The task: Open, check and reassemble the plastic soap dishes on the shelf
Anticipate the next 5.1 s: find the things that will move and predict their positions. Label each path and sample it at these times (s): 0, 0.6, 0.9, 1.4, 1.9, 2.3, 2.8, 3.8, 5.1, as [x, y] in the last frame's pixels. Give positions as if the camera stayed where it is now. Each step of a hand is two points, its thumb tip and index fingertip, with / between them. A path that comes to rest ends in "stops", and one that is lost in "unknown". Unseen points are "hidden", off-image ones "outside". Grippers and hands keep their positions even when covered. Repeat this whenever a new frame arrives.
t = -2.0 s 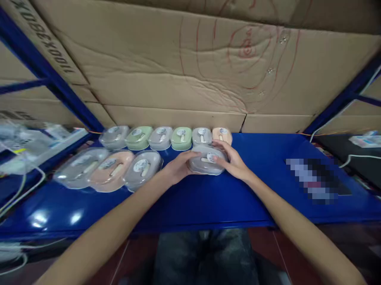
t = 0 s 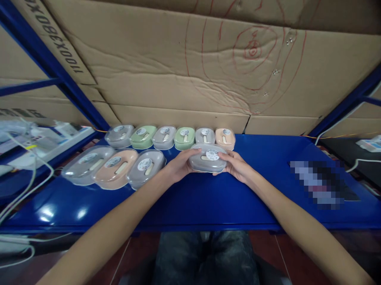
grey soap dish with clear lid: [208, 158] [209, 154] [211, 154] [213, 151] [216, 156] [216, 160] [202, 164] [177, 166] [176, 166]
peach soap dish body: [225, 138] [225, 138] [225, 138] [225, 138] [225, 138] [225, 138] [225, 138] [231, 142] [231, 143]
left hand: [204, 149]/[207, 151] [205, 152]/[204, 145] [206, 157]/[205, 144] [208, 163]/[205, 147] [209, 156]/[206, 148] [213, 166]/[216, 147] [207, 172]/[204, 157] [186, 172]/[177, 158] [184, 173]/[175, 155]
right hand: [217, 153]/[213, 152] [219, 152]/[215, 146] [221, 157]/[220, 147] [223, 162]/[224, 146] [224, 148]/[225, 146] [222, 150]/[220, 148] [221, 153]/[220, 148] [230, 150]/[237, 144] [228, 151]/[239, 136]

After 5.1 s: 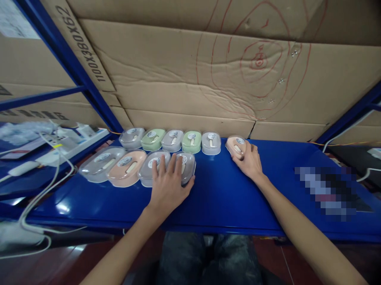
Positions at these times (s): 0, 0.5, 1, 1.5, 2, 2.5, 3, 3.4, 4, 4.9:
peach soap dish body: [236, 147] [236, 148] [238, 142] [230, 149] [232, 158] [231, 162] [228, 160] [227, 161] [231, 158] [228, 157]
clear soap dish lid with sticker: hidden hidden hidden hidden [236, 152] [238, 150] [247, 150] stops
left hand: [191, 175]/[182, 158] [194, 175]/[184, 156] [216, 145]/[214, 141] [219, 150]/[221, 151] [214, 147]/[228, 153] [220, 152]/[226, 156] [223, 158]/[222, 156] [223, 157]/[221, 155] [219, 149]/[227, 150] [213, 153]/[223, 152]
right hand: [233, 156]/[244, 141] [233, 156]/[243, 142] [234, 150]/[246, 137] [225, 161]/[234, 143] [230, 169]/[234, 149] [235, 157]/[236, 147] [242, 157]/[247, 143] [247, 160]/[243, 146] [225, 171]/[224, 146] [227, 162]/[226, 154]

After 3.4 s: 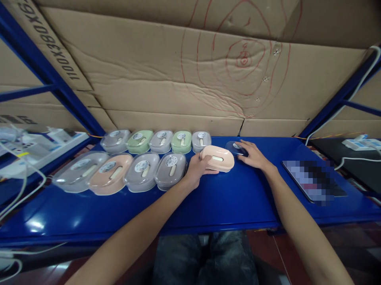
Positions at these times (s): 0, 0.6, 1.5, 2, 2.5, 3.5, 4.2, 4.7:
peach soap dish body: [217, 159] [221, 157] [219, 155] [244, 152] [248, 161] [244, 158] stops
cream soap dish base: hidden [212, 165] [215, 165] [218, 163] [216, 164] [224, 170] stops
left hand: [214, 156]/[212, 154] [209, 148]/[217, 149] [204, 153]/[214, 151] [201, 150]/[211, 154] [209, 155]/[209, 155] [226, 176]/[218, 157] [227, 184]/[218, 156] [225, 185]/[215, 156]
right hand: [238, 157]/[233, 143] [216, 169]/[215, 145] [218, 160]/[216, 153] [240, 154]/[240, 145] [244, 166]/[241, 157] [241, 162]/[237, 152] [243, 163]/[243, 146] [245, 167]/[243, 151]

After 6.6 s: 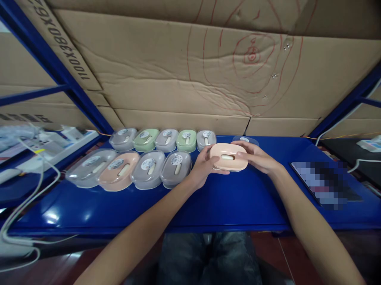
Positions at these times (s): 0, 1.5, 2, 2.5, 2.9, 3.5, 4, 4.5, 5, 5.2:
clear soap dish lid with sticker: [245, 142] [245, 145] [242, 140] [223, 152] [223, 153] [222, 153] [223, 152] [222, 152] [225, 152] [226, 154]
left hand: [222, 157]/[218, 146] [217, 152]/[221, 153] [211, 146]/[223, 151] [212, 142]/[224, 149] [216, 147]/[222, 149] [217, 149]/[220, 149] [217, 149]/[220, 148] [218, 149]/[219, 147] [221, 150]/[218, 147] [224, 153]/[218, 146]
right hand: [235, 155]/[231, 146] [242, 153]/[249, 142] [243, 147]/[245, 137] [228, 168]/[225, 147] [226, 169]/[224, 146] [225, 170]/[223, 147] [232, 145]/[227, 145] [230, 150]/[226, 148] [233, 154]/[229, 146] [235, 156]/[231, 144]

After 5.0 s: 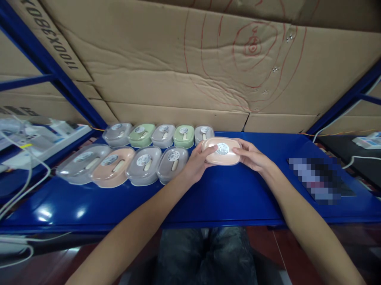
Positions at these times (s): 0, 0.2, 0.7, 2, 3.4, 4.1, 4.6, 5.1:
grey soap dish with clear lid: [173, 165] [173, 165] [173, 165] [173, 165] [242, 144] [265, 138] [280, 137] [280, 137]
peach soap dish body: [222, 152] [223, 151] [225, 151] [231, 148] [265, 139] [284, 137] stops
clear soap dish lid with sticker: [223, 148] [224, 150] [226, 150] [231, 147] hidden hidden hidden hidden
left hand: [220, 146]/[216, 143] [222, 149]/[216, 142] [225, 149]/[218, 140] [225, 153]/[216, 136] [242, 156]/[244, 139] [270, 150]/[273, 134] [237, 156]/[232, 144] [142, 170]/[142, 152]
right hand: [231, 150]/[227, 142] [233, 152]/[229, 140] [236, 152]/[231, 139] [239, 149]/[238, 144] [260, 139]/[272, 135] [281, 139]/[288, 135] stops

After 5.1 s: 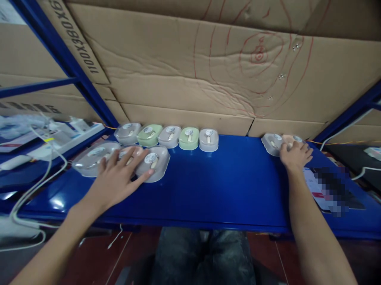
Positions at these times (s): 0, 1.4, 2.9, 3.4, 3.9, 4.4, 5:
peach soap dish body: [292, 142] [297, 143] [306, 147] stops
grey soap dish with clear lid: [153, 163] [259, 142] [265, 143] stops
peach soap dish with clear lid: [126, 158] [240, 142] [246, 141] stops
grey soap dish with clear lid: [95, 158] [95, 158] [147, 180] [230, 155] [228, 141] stops
grey soap dish with clear lid: [208, 139] [208, 139] [208, 139] [208, 139] [208, 139] [209, 141] [206, 168]
left hand: [148, 168]/[149, 151] [274, 147]/[258, 132] [162, 194]/[172, 168] [237, 165]/[235, 151] [233, 147]/[232, 136] [211, 155]/[212, 138] [201, 157]/[209, 154]
right hand: [285, 144]/[293, 142] [284, 145]/[296, 143] [279, 144]/[289, 141] [278, 144]/[288, 141] [281, 144]/[290, 142] [279, 142]/[288, 140] [207, 179]/[205, 154]

